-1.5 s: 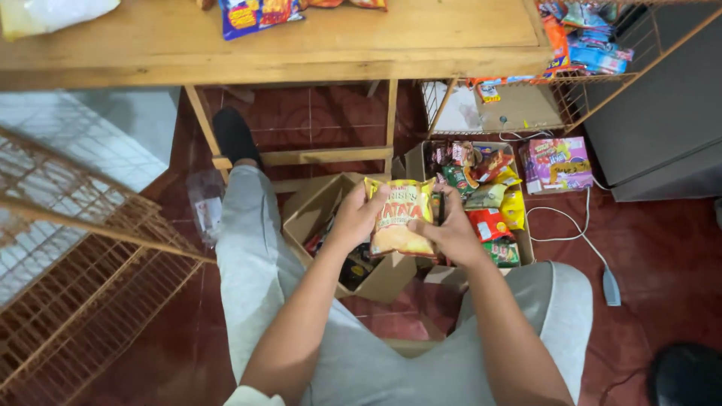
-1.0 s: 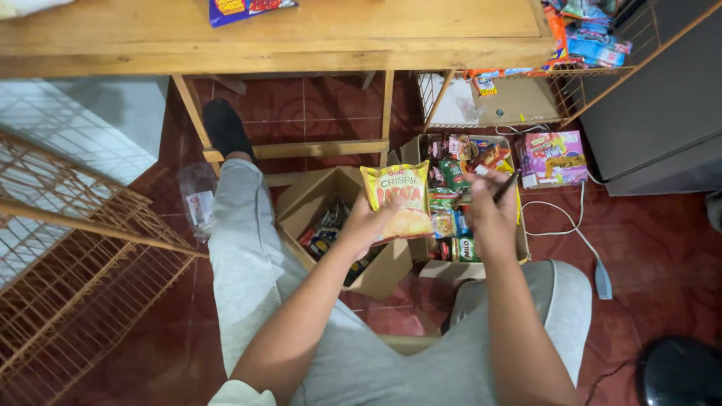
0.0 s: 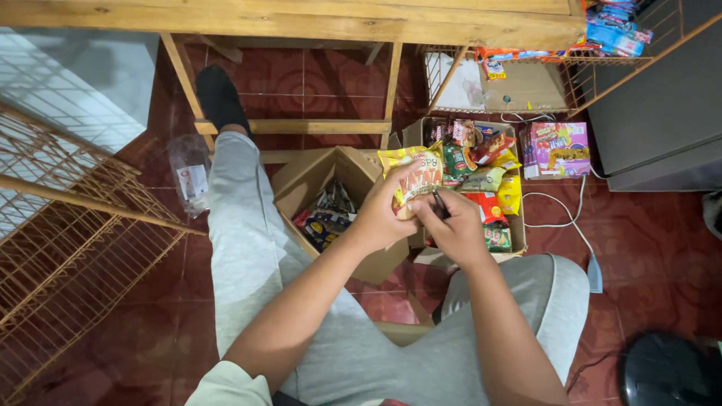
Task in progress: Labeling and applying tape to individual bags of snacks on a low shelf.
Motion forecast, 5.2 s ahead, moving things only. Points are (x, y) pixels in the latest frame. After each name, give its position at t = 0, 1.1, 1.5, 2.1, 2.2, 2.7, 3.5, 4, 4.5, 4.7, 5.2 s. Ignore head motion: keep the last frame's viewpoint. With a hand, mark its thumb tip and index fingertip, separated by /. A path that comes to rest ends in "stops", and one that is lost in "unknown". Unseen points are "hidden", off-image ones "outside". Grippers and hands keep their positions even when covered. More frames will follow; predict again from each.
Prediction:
black pen: (439, 204) (444, 206) (445, 204) (488, 227) (472, 233) (482, 246) (475, 240) (470, 238) (475, 241) (474, 239) (468, 237)
left hand: (420, 216)/(419, 161) (423, 220)/(417, 161) (418, 223)/(419, 162) (435, 237)/(428, 166) (430, 237)/(423, 167) (433, 233)/(429, 170) (432, 231)/(428, 170) (431, 229)/(426, 168) (426, 228)/(425, 167) stops
right hand: (414, 206)/(420, 209) (410, 212)/(440, 211) (409, 219)/(441, 210) (515, 220)/(463, 218) (447, 217)/(441, 219) (429, 212)/(446, 226) (425, 212)/(443, 223) (431, 215)/(450, 213) (430, 210)/(445, 225) (428, 206)/(439, 216) (424, 207)/(429, 218)

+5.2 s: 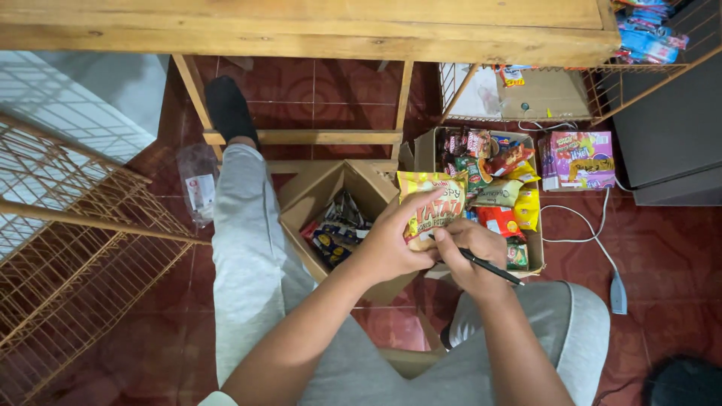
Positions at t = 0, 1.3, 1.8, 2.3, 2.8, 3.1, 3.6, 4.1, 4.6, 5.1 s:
yellow Crispy Patata snack bag: (432, 206) (446, 214) outside outside outside stops
black pen: (486, 265) (506, 232) outside outside (437, 238) (420, 238) (421, 234) (493, 256) (490, 261) (502, 251)
white tape roll: hidden hidden (428, 294) (428, 294) (419, 235) (416, 230) (418, 230) (463, 276) (453, 269) (466, 250)
left hand: (439, 251)/(439, 189) (444, 257)/(424, 181) (407, 62)/outside (408, 79)/(389, 1) (409, 247)/(419, 218) (398, 244)/(411, 220) (393, 243)/(404, 220) (443, 275)/(451, 233) (446, 277)/(453, 237) (458, 255)/(463, 220)
right hand: (438, 231)/(444, 243) (461, 235)/(462, 210) (442, 2)/outside (428, 5)/outside (432, 248)/(433, 238) (413, 258)/(418, 233) (413, 241)/(418, 230) (466, 263)/(457, 261) (460, 274)/(446, 268) (471, 250)/(460, 250)

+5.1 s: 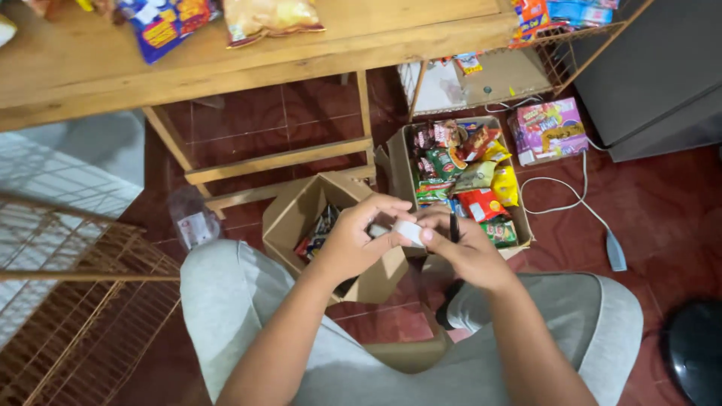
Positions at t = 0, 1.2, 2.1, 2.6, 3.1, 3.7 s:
black pen: (453, 228) (427, 244) (428, 246) (434, 243) (438, 237) (450, 228)
white tape roll: (410, 232) (415, 222) (420, 220) (418, 219) (413, 226) (411, 231)
left hand: (408, 239)/(406, 206) (400, 228)/(395, 196) (403, 223)/(391, 201) (402, 220)/(384, 195) (400, 229)/(406, 222) (399, 228)/(404, 222)
right hand: (424, 233)/(416, 236) (408, 243)/(416, 228) (409, 244)/(418, 227) (410, 241)/(419, 224) (409, 241)/(415, 230) (416, 238)/(414, 235)

